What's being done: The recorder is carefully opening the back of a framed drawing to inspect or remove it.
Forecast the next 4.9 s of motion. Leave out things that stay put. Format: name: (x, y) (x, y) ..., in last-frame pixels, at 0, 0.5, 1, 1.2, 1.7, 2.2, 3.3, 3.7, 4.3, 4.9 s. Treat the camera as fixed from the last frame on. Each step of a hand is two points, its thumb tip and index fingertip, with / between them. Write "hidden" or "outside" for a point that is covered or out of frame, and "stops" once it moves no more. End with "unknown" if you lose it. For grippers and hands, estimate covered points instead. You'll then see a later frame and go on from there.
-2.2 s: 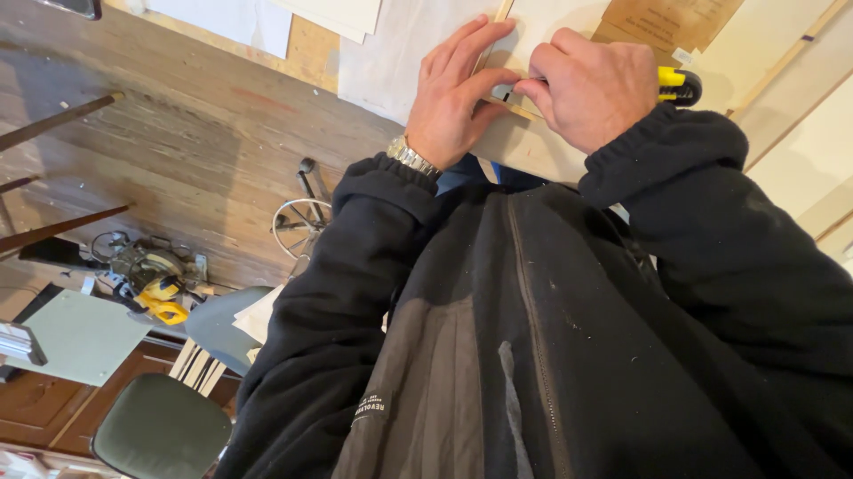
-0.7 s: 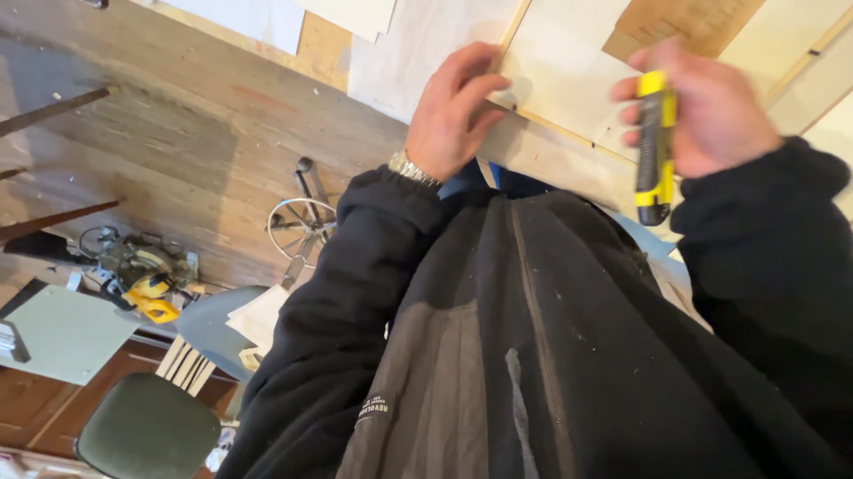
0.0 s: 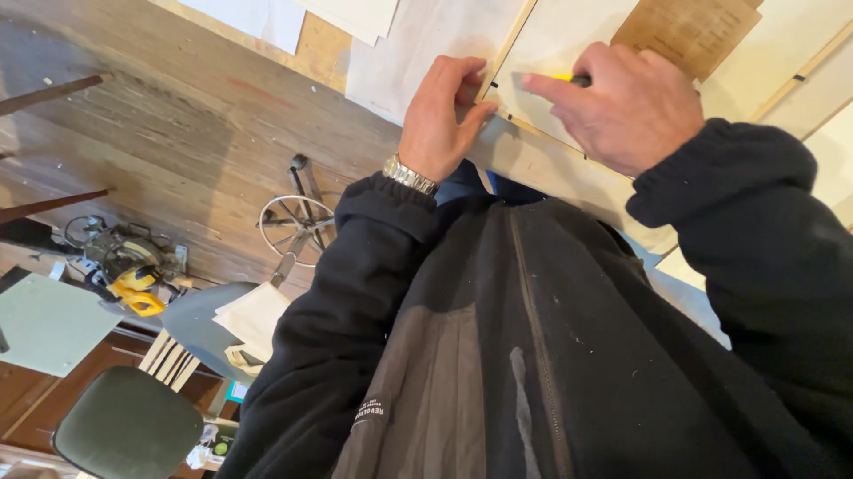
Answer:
yellow and black utility knife: (576, 80) (551, 84) (548, 89) (551, 89) (660, 85) (761, 116) (813, 147) (805, 147) (815, 146) (800, 148)
wooden picture frame with drawing: (660, 47) (656, 50) (659, 47) (666, 44) (658, 57) (635, 73) (553, 63) (549, 65) (546, 68) (541, 69)
left hand: (493, 106)/(480, 62) (498, 109)/(486, 70) (505, 113)/(486, 68) (507, 110)/(487, 64) (493, 89)/(485, 70) (477, 74)/(476, 66) (609, 166)/(627, 134) (604, 165)/(614, 136) stops
right hand: (559, 104)/(530, 76) (540, 122)/(515, 89) (533, 123)/(511, 94) (532, 125)/(512, 94) (638, 97)/(650, 54) (728, 122)/(734, 92) (641, 142)/(661, 142) (626, 146)/(651, 143) (639, 141)/(660, 138) (624, 144)/(649, 140)

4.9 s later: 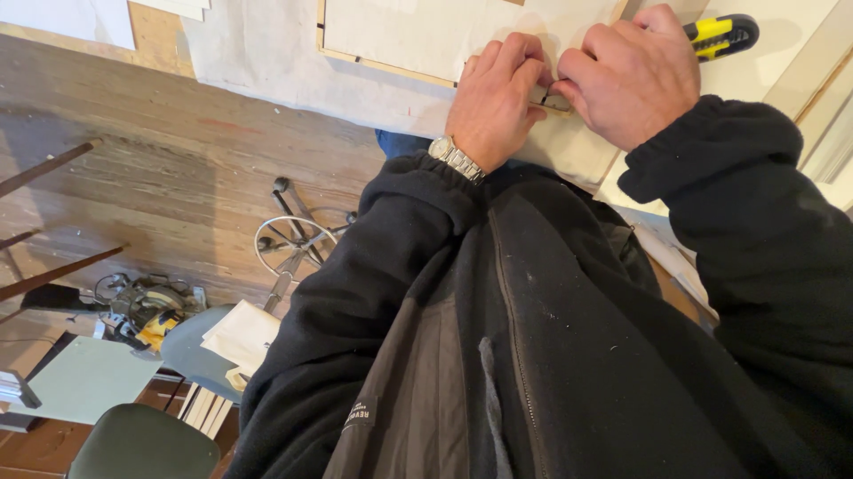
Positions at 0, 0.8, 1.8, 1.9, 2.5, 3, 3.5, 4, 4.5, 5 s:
yellow and black utility knife: (704, 39) (740, 48) (738, 84) (737, 87) (723, 117) stops
wooden picture frame with drawing: (464, 29) (471, 26) outside outside outside outside outside outside outside outside
backing board with brown paper labels: (464, 21) (464, 21) (464, 21) (464, 21) (464, 21) outside outside outside outside outside
left hand: (541, 116)/(541, 81) (543, 115)/(541, 103) (543, 116)/(542, 116) (543, 116)/(543, 115) outside outside outside outside outside outside
right hand: (555, 87)/(579, 76) (713, 59)/(722, 60) (731, 62)/(738, 68) (731, 63)/(738, 71) (639, 73)/(669, 44) (611, 72)/(642, 38) (600, 58)/(619, 29) (580, 51)/(615, 24) (618, 15)/outside outside

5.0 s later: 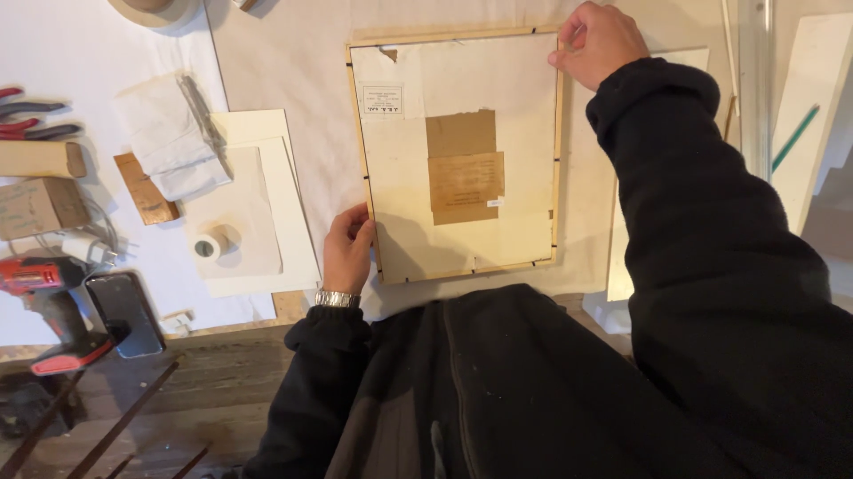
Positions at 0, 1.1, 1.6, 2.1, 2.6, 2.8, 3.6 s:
wooden picture frame with drawing: (461, 157) (463, 158) (460, 158) (464, 160) (467, 159) (470, 158) (376, 167)
backing board with brown paper labels: (462, 160) (463, 161) (461, 160) (464, 162) (471, 163) (482, 166) (499, 148)
left hand: (370, 222)/(365, 206) (366, 224)/(362, 207) (367, 225)/(364, 208) (366, 225)/(363, 208) (366, 224)/(363, 207) (365, 224)/(362, 206) (352, 202)/(370, 194)
right hand: (554, 59)/(572, 42) (562, 40)/(570, 39) (551, 50)/(558, 40) (549, 46)/(562, 39) (572, 40)/(571, 35) (593, 86)/(580, 74) (611, 89)/(593, 68)

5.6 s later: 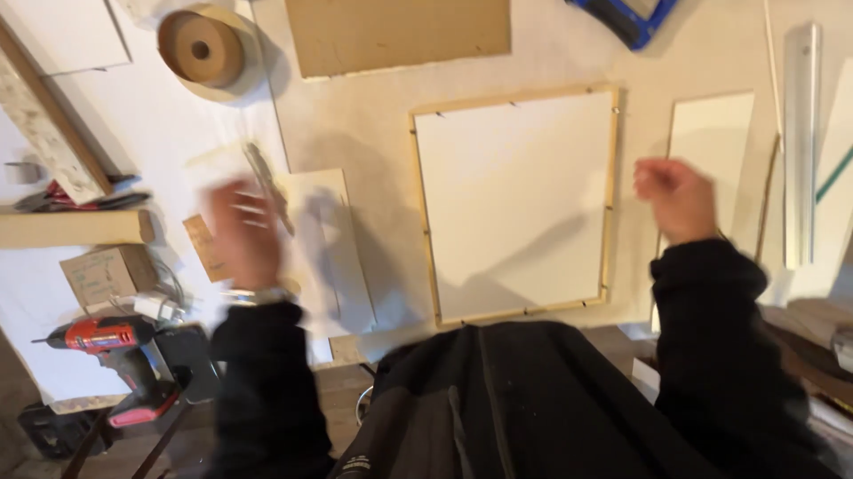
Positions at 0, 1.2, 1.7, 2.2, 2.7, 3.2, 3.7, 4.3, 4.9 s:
wooden picture frame with drawing: (517, 206) (524, 211) (505, 199) (507, 199) (572, 240) (668, 214) (646, 223) (662, 227) (625, 253)
plain white filler board: (516, 206) (516, 206) (516, 206) (512, 205) (598, 257) hidden hidden hidden hidden
left hand: (232, 198)/(235, 188) (445, 285)/(432, 260) (428, 266)/(422, 249) (427, 265)/(422, 249) (565, 329)/(567, 292) (582, 337)/(591, 297) (668, 374)/(714, 359) (741, 387)/(780, 378) (681, 415)/(716, 402)
right hand: (643, 170)/(641, 164) (614, 237)/(621, 219) (614, 130)/(619, 115) (610, 122)/(610, 103) (618, 236)/(609, 216) (830, 223)/(791, 221) (805, 235)/(769, 230) (791, 259)/(756, 226) (675, 283)/(674, 296)

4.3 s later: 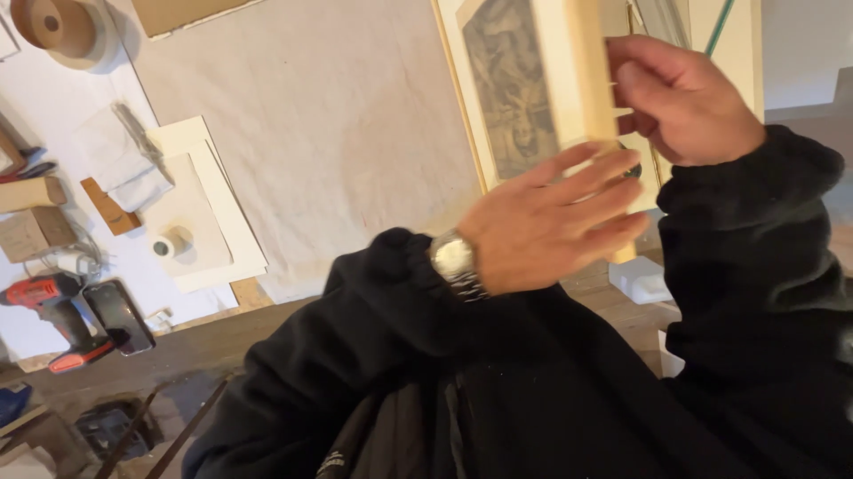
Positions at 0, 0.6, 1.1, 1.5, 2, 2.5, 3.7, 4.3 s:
wooden picture frame with drawing: (540, 106) (497, 135) (487, 140) (486, 141) (471, 146) (523, 129) (501, 134) (498, 121)
plain white filler board: hidden hidden hidden hidden (483, 142) hidden (583, 138) (554, 117)
left hand: (604, 234)/(636, 210) (526, 271)/(558, 246) (519, 286)/(549, 255) (513, 290)/(543, 257) (492, 295)/(521, 265) (582, 275)/(610, 253) (540, 284)/(561, 258) (538, 289)/(566, 260)
right hand: (619, 72)/(590, 54) (521, 141)/(531, 160) (512, 149)/(546, 169) (525, 147)/(551, 155) (501, 169)/(539, 183) (596, 148)/(588, 151) (600, 153)/(633, 169) (584, 150)/(547, 21)

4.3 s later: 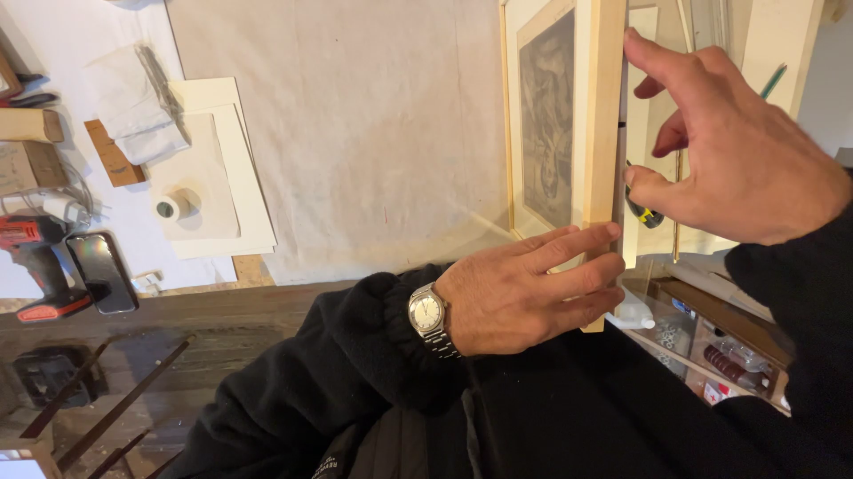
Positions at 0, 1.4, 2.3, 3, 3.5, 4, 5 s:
wooden picture frame with drawing: (565, 133) (551, 132) (522, 144) (511, 144) (504, 149) (492, 163) (603, 157)
plain white filler board: (622, 140) (632, 146) (618, 145) hidden hidden (693, 123) hidden
left hand: (578, 312)/(614, 289) (559, 304)/(599, 281) (514, 299)/(547, 264) (519, 303)/(519, 263) (495, 254)/(424, 191) (458, 223)/(417, 178) (475, 202)/(478, 185)
right hand: (639, 178)/(634, 37) (638, 46)/outside (651, 67)/(665, 6) unknown

